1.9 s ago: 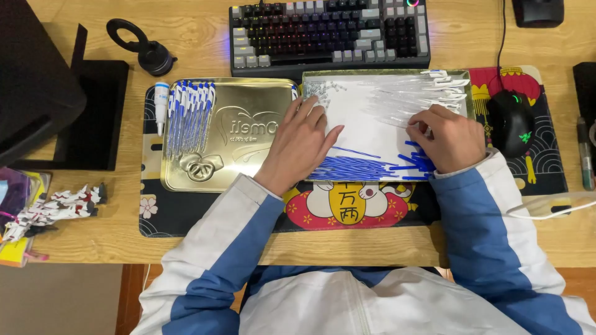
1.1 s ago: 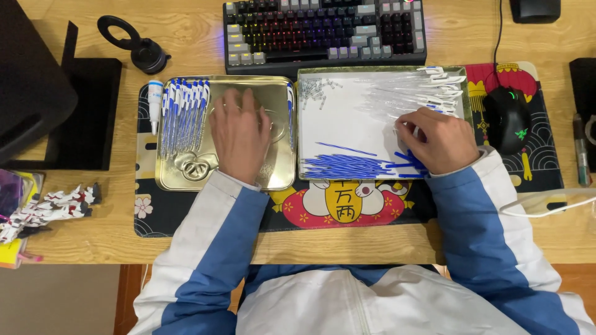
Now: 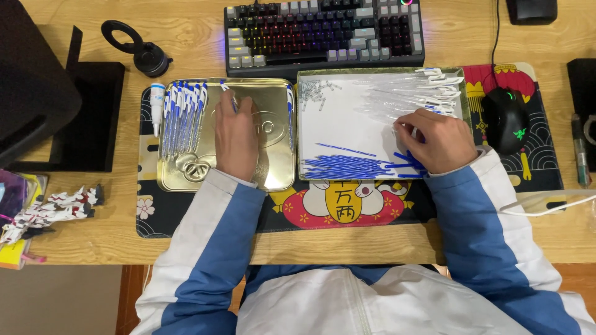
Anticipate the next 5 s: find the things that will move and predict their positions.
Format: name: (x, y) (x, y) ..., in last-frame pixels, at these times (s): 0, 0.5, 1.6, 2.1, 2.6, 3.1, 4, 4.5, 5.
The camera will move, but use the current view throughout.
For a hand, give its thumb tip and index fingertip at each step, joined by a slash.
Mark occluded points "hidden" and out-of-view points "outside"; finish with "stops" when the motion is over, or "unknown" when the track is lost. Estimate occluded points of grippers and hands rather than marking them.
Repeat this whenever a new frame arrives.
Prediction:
clear pen with white clip: (230, 96) (251, 94) (344, 140) (347, 140) (361, 154) (343, 145) (329, 137) (330, 140) (343, 153)
blue pen plunger: hidden hidden hidden hidden hidden (377, 139) (425, 147) (420, 142) hidden
left hand: (249, 121)/(249, 103) (247, 123)/(244, 98) (338, 152)/(348, 130) (336, 158)/(345, 133) (337, 164)/(359, 145) (338, 156)/(346, 140) (327, 144)/(332, 130) (322, 147)/(334, 127) (338, 159)/(350, 157)
right hand: (398, 126)/(399, 121) (396, 126)/(396, 123) (358, 196)/(372, 197) (355, 197)/(364, 198) (381, 134)/(381, 163) (388, 129)/(393, 150) (435, 155)/(423, 144) (428, 143)/(423, 134) (358, 165)/(349, 151)

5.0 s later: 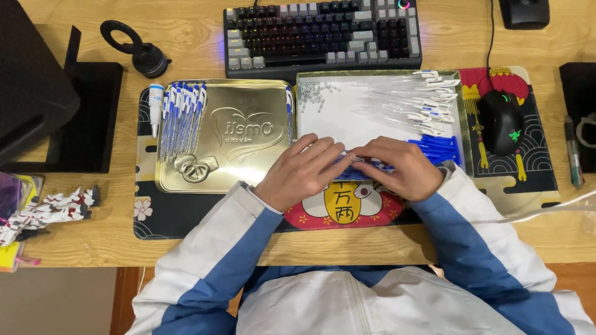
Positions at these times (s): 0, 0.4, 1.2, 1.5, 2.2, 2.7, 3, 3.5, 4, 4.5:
clear pen with white clip: (343, 154) (321, 128) (310, 104) (355, 135) (408, 95) (413, 93) (412, 93) hidden hidden hidden
clear pen with white clip: hidden (198, 111) (198, 111) (198, 111) (198, 111) (198, 111) (201, 100) (214, 105) (270, 115) (255, 115)
thin blue ink refill: (359, 157) (362, 142) (337, 151) hidden hidden hidden hidden hidden hidden hidden
left hand: (338, 159)/(350, 157) (310, 134)/(324, 129) (301, 109)/(314, 101) (339, 144)/(353, 132) (316, 138)/(327, 117) (289, 127)/(287, 107) (242, 126)/(222, 102) (251, 131)/(253, 123) (269, 131)/(265, 110) (262, 134)/(254, 122)
right hand: (357, 165)/(348, 151) (369, 146)/(364, 139) (358, 162)/(350, 157) (362, 151)/(358, 140) (422, 103)/(429, 95) (437, 99)/(432, 90) (409, 112)/(400, 106) (393, 121)/(384, 117) (390, 124)/(382, 122) (382, 132)/(374, 129)

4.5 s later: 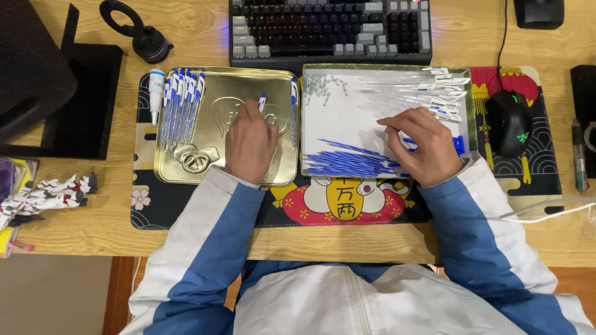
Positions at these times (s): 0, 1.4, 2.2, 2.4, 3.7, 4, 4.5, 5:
clear pen with white clip: (261, 105) (347, 138) (351, 138) (363, 153) (347, 142) stops
blue pen plunger: hidden hidden hidden hidden (418, 139) (433, 146) (437, 148) hidden
left hand: (265, 125)/(257, 112) (333, 160)/(349, 125) (339, 158)/(355, 130) (346, 164)/(371, 142) (328, 147)/(351, 130) stops
right hand: (390, 128)/(382, 125) (344, 182)/(350, 187) (372, 165)/(376, 195) (381, 133)/(383, 172) (429, 145)/(417, 137) (441, 155)/(429, 146) (447, 158)/(433, 148) (449, 160)/(439, 149)

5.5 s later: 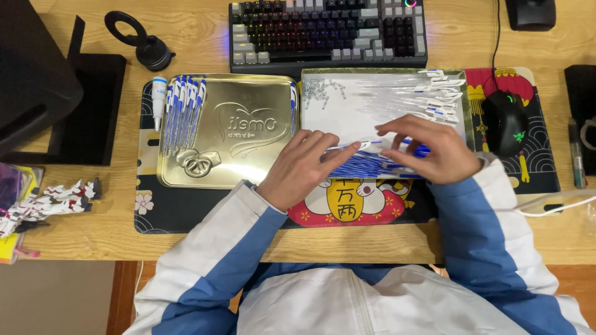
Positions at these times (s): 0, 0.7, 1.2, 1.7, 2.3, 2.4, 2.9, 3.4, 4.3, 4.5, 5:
clear pen with white clip: (348, 146) (314, 117) (302, 95) (320, 99) (377, 97) (382, 89) (403, 90) (404, 90) hidden hidden hidden
clear pen with white clip: (292, 98) (292, 98) (292, 98) (292, 98) (292, 98) (292, 98) (292, 98) (292, 98) (293, 97) (285, 98) (274, 106)
thin blue ink refill: (373, 141) (366, 124) (342, 149) (341, 154) hidden hidden hidden hidden hidden hidden hidden
left hand: (333, 153)/(356, 144) (302, 129)/(317, 117) (293, 100)/(305, 97) (305, 109)/(323, 101) (349, 155)/(359, 140) (349, 166)/(351, 152) (348, 167)/(336, 165) (333, 148)/(327, 148) (294, 130)/(298, 105) (294, 127)/(291, 105) (272, 131)/(269, 103)
right hand: (384, 155)/(378, 130) (385, 133)/(382, 128) (367, 161)/(359, 153) (361, 140)/(354, 125) (390, 102)/(388, 96) (404, 95)/(402, 87) (424, 93)/(422, 84) (423, 92)/(426, 87) (400, 108)/(399, 110) (399, 108)/(399, 111) (382, 122)/(377, 122)

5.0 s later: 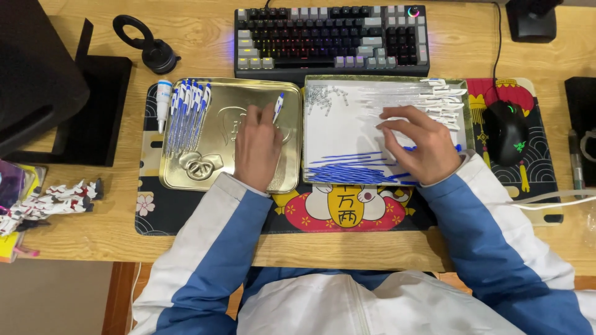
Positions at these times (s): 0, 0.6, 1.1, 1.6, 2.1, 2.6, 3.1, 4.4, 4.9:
clear pen with white clip: (277, 110) (339, 130) (334, 129) (339, 130) (339, 136) (345, 144) (332, 131) (331, 140) (301, 111)
thin blue ink refill: hidden hidden hidden hidden hidden hidden (358, 122) (352, 141) (361, 109)
left hand: (275, 135)/(273, 107) (334, 144)/(343, 121) (326, 145)/(337, 116) (327, 154)/(340, 121) (327, 153)/(342, 127) (324, 152)/(350, 135) (314, 140)/(332, 122) (319, 143)/(337, 142) (295, 119)/(310, 112)
right hand: (384, 129)/(380, 129) (334, 174)/(332, 172) (333, 176)/(332, 176) (328, 177)/(333, 177) (360, 135)/(378, 161) (365, 134)/(379, 158) (425, 144)/(414, 136) (358, 150)/(351, 140) (392, 118)/(391, 114)

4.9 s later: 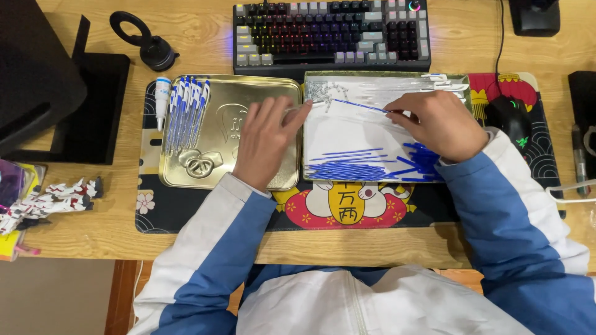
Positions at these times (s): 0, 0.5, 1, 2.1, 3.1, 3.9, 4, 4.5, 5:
clear pen with white clip: (300, 107) (302, 96) (302, 91) (406, 84) (410, 81) hidden hidden hidden hidden
clear pen with white clip: (202, 106) (202, 106) (202, 106) (202, 106) (204, 93) (256, 101) (266, 96) (331, 124) (333, 126)
thin blue ink refill: (360, 105) (353, 153) (353, 151) (353, 151) (353, 151) (353, 151) (353, 151) hidden hidden
left hand: (294, 116)/(309, 109) (299, 108)/(307, 106) (296, 97)/(299, 103) (327, 128)/(336, 112) (232, 113)/(226, 107) (251, 122)/(248, 102) (263, 122)/(263, 103) (329, 137)/(334, 115) (323, 142)/(336, 113)
right hand: (392, 114)/(391, 110) (377, 151)/(372, 149) (375, 142)/(372, 137) (433, 87)/(435, 79) (438, 87)/(444, 78) (404, 108)/(400, 98) (385, 120)/(382, 114) (330, 172)/(330, 170) (330, 174)/(332, 172)

